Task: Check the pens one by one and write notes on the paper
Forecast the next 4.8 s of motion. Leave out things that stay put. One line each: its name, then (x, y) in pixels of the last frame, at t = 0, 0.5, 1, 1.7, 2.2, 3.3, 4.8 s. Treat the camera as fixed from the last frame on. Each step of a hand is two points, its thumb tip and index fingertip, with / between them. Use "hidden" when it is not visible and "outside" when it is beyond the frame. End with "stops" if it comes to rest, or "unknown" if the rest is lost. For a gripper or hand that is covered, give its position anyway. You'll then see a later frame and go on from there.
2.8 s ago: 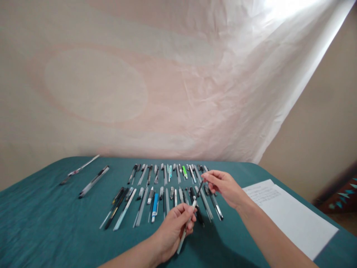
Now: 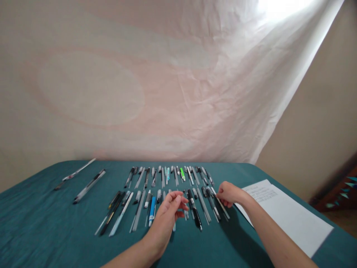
clear frosted pen barrel: (92, 185) (92, 185) (95, 182) (157, 188) (172, 233) (175, 238) (166, 188)
left hand: (179, 196)/(183, 195) (140, 176)/(141, 174) (99, 182)/(98, 181) (165, 180)/(168, 186) (186, 203)/(189, 213) (184, 207)/(187, 214) (164, 184)/(164, 182)
right hand: (219, 197)/(221, 201) (217, 192)/(221, 198) (211, 192)/(217, 199) (204, 180)/(203, 184) (184, 197)/(183, 203) (215, 185)/(216, 186) (183, 199)/(182, 210)

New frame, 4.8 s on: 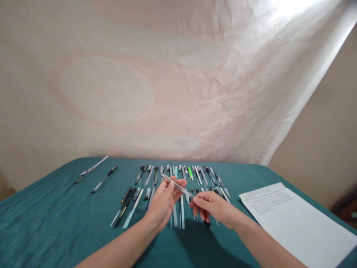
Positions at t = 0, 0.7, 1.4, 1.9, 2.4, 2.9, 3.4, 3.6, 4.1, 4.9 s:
left hand: (174, 181)/(174, 179) (175, 184)/(175, 184) (177, 185)/(176, 186) (177, 185)/(176, 186) (177, 186)/(176, 187) (176, 186)/(175, 189) stops
right hand: (194, 197)/(192, 208) (193, 195)/(193, 202) (192, 197)/(193, 202) (193, 193)/(193, 201) (193, 194)/(193, 203) (194, 194)/(193, 205) (193, 198)/(192, 205) (194, 200)/(193, 203) (235, 191)/(234, 193) (211, 191)/(214, 198)

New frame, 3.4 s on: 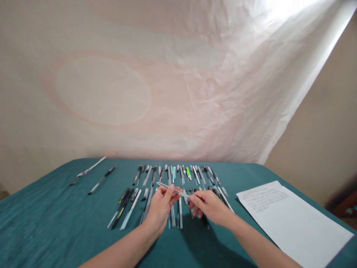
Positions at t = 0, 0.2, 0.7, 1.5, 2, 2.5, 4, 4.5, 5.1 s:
clear frosted pen barrel: (173, 189) (173, 189) (173, 189) (174, 190) (176, 189) (174, 190) (175, 188) (196, 217) (238, 202)
thin clear pen refill: hidden hidden hidden hidden hidden (194, 207) (240, 212) stops
left hand: (174, 186)/(172, 191) (173, 186)/(171, 190) (171, 185)/(171, 189) (174, 187)/(173, 190) (177, 187)/(176, 189) (175, 186)/(174, 189) (175, 183)/(175, 188) (201, 213)/(196, 214) (148, 177)/(148, 174)
right hand: (190, 197)/(189, 205) (191, 199)/(191, 202) (232, 190)/(231, 192) (208, 190)/(212, 198) (192, 205)/(192, 208) (194, 213)/(194, 213) (239, 210)/(248, 214) (195, 203)/(196, 206) (229, 191)/(229, 190)

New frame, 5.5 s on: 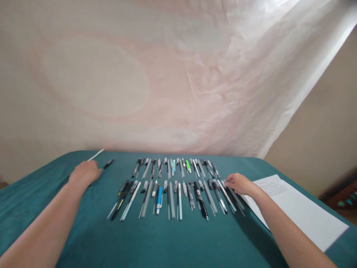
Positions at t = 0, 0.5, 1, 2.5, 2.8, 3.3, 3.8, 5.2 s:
clear pen with black grip: (103, 168) (93, 172) (97, 163) (179, 198) (183, 199) (184, 199) (195, 202) (184, 209)
black pen cap: (109, 163) (103, 166) (111, 155) hidden hidden hidden (180, 198) (123, 164)
right hand: (228, 184)/(227, 183) (225, 180)/(226, 181) (221, 176)/(220, 176) (187, 193)/(181, 194) (188, 192)/(184, 204) (189, 193)/(193, 200) (194, 188)/(197, 194) (185, 198)/(186, 204)

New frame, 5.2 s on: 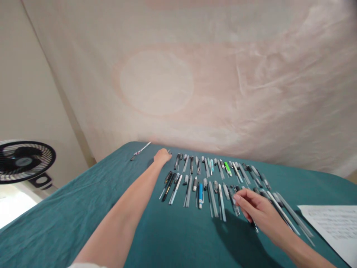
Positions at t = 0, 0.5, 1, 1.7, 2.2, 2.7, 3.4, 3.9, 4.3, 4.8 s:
clear pen with black grip: (243, 206) (243, 205) (241, 206) (237, 199) (236, 196) (235, 199) (236, 202) (237, 200) (238, 203) (236, 204)
black pen cap: (169, 153) (171, 152) (173, 151) (176, 153) stops
left hand: (171, 154)/(168, 152) (173, 155)/(170, 153) (175, 153)/(172, 151) (240, 172)/(244, 179) (229, 173)/(234, 176) (226, 173)/(228, 176) (228, 177)/(227, 180) (227, 176)/(231, 176) (227, 175)/(228, 181) (219, 167)/(220, 171)
right hand: (237, 196)/(236, 202) (235, 198)/(236, 207) (234, 199)/(237, 207) (235, 198)/(230, 212) (234, 199)/(232, 211) (234, 199)/(232, 207) (232, 200)/(235, 208) (235, 198)/(233, 206) (233, 201)/(234, 207) (232, 202)/(235, 207)

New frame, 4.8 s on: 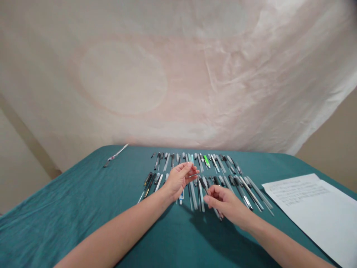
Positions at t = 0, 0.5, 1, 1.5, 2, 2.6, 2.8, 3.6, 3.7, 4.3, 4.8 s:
clear pen with black grip: (209, 197) (210, 196) (207, 199) (206, 202) (206, 203) (206, 202) (206, 202) (206, 205) (206, 202) (208, 192) (208, 189)
black ink refill: hidden hidden (190, 172) (147, 162) (146, 163) (146, 164) (145, 164) hidden hidden hidden (145, 163)
left hand: (192, 164)/(194, 168) (202, 174)/(202, 176) (189, 159)/(190, 163) (151, 146)/(151, 146) (152, 153)/(150, 151) (150, 156)/(149, 154) (151, 156)/(150, 154) (154, 160)/(152, 158) (154, 160)/(152, 158) (166, 154)/(166, 155) (207, 177)/(211, 182)
right hand: (205, 196)/(209, 200) (205, 197)/(208, 201) (203, 201)/(206, 206) (202, 204)/(204, 209) (201, 205)/(203, 210) (202, 203)/(203, 209) (201, 204)/(203, 210) (201, 205)/(203, 210) (201, 204)/(203, 210) (206, 192)/(201, 195) (205, 192)/(203, 200)

